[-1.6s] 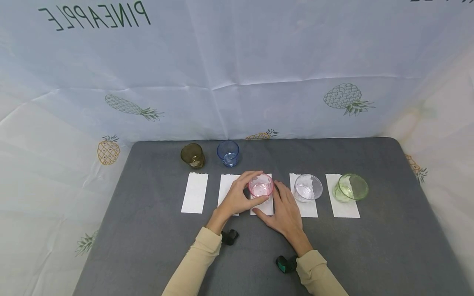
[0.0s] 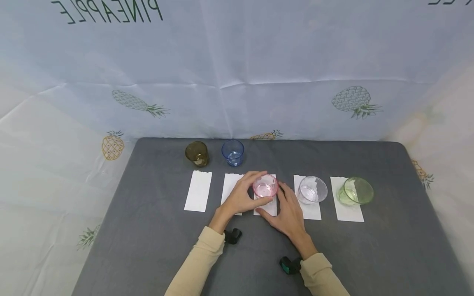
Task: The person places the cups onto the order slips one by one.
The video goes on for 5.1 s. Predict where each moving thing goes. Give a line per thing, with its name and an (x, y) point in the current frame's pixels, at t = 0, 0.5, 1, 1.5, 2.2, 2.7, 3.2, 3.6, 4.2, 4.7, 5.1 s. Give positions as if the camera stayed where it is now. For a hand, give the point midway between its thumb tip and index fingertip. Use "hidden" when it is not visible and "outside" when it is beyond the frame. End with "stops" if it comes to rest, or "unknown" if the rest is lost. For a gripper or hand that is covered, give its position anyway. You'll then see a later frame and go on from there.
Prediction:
left hand: (269, 187) (265, 185) (256, 177) (242, 162) (232, 150) (230, 150) (231, 152) (234, 150) stops
right hand: (268, 199) (270, 198) (271, 194) (249, 197) (226, 204) (229, 204) (232, 202) stops

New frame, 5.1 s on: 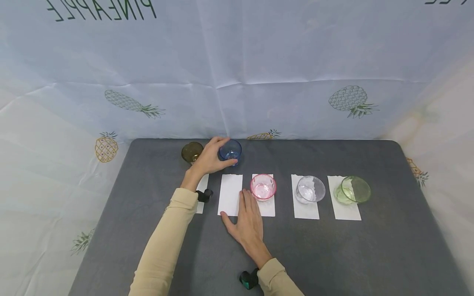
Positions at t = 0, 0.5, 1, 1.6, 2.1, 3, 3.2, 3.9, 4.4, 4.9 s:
blue glass cup: (230, 151) (229, 151) (228, 155) (223, 167) (221, 178) (226, 189) stops
left hand: (232, 149) (231, 149) (230, 155) (225, 168) (224, 179) (228, 191) stops

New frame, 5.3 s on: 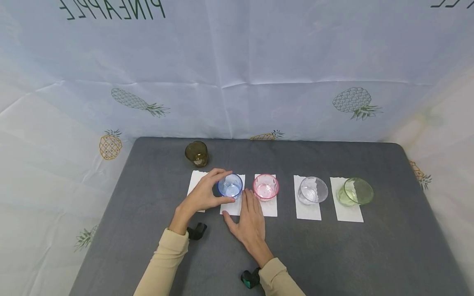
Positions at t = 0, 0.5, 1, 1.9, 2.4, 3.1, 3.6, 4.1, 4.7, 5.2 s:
left hand: (233, 188) (233, 188) (233, 188) (230, 184) (212, 169) (197, 155) stops

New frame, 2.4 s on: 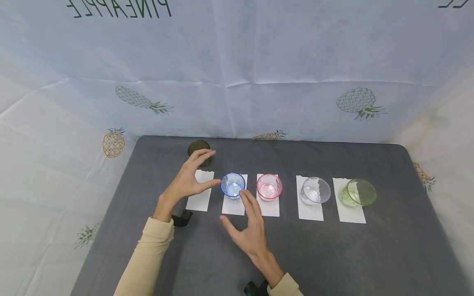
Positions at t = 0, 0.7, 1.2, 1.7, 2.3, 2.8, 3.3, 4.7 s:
left hand: (215, 168) (201, 154) stops
right hand: (230, 206) (201, 208) (195, 207) (199, 202) (204, 199) stops

